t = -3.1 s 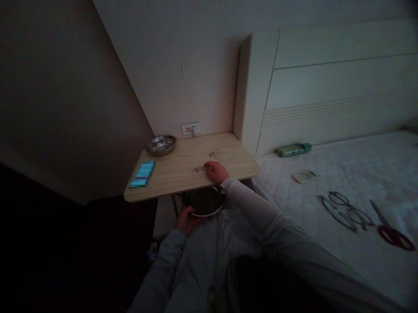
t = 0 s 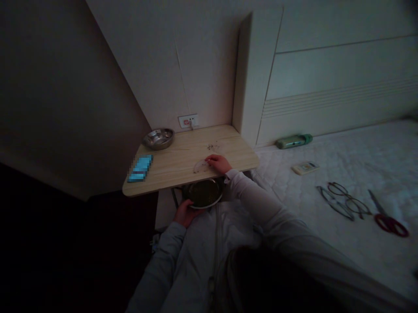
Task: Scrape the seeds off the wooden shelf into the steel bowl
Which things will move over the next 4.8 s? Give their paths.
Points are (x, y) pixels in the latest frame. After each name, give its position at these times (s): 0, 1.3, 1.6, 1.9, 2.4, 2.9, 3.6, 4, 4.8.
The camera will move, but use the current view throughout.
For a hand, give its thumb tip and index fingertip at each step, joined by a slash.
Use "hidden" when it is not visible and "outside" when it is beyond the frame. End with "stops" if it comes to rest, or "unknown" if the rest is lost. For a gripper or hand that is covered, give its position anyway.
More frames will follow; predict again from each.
steel bowl of green seeds: (203, 192) (202, 191) (201, 192) (201, 192) (196, 192) (194, 192) (193, 192) (193, 192) (206, 194)
clear plastic protractor scraper: hidden (199, 166) (199, 166) (199, 168) (194, 169) (190, 173) (190, 173) (190, 174) (208, 160)
small cluster of seeds: hidden (195, 174) (195, 175) (194, 176) (192, 177) (189, 180) (188, 182) hidden hidden
left hand: (195, 203)/(196, 193) (194, 203)/(195, 192) (193, 203)/(194, 192) (193, 203)/(194, 192) (191, 203)/(187, 189) (190, 203)/(186, 190) (189, 203)/(186, 190) (190, 202)/(187, 190) (194, 204)/(196, 197)

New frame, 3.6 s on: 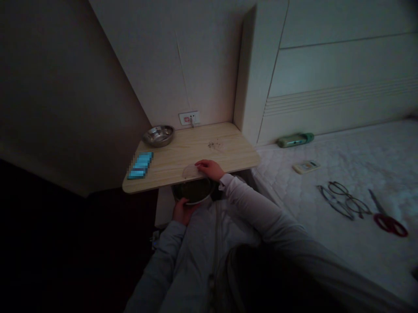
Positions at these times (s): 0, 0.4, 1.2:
steel bowl of green seeds: (193, 190) (194, 189) (206, 192)
clear plastic protractor scraper: (190, 171) (190, 172) (208, 158)
left hand: (190, 200)/(187, 188) (190, 200)/(187, 188) (194, 202)/(196, 194)
right hand: (197, 167)/(194, 166) (198, 169)/(194, 167) (214, 155)/(214, 153)

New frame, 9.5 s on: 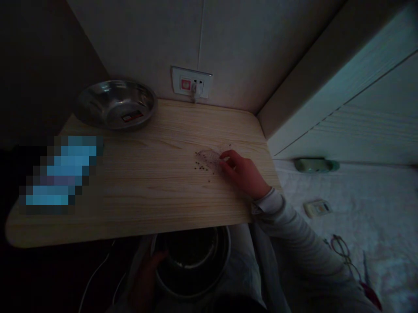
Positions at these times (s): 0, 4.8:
clear plastic protractor scraper: (210, 158) (203, 192)
larger scatter of seeds: (202, 165) (194, 191)
right hand: (221, 164)/(220, 161) (220, 194)/(217, 190)

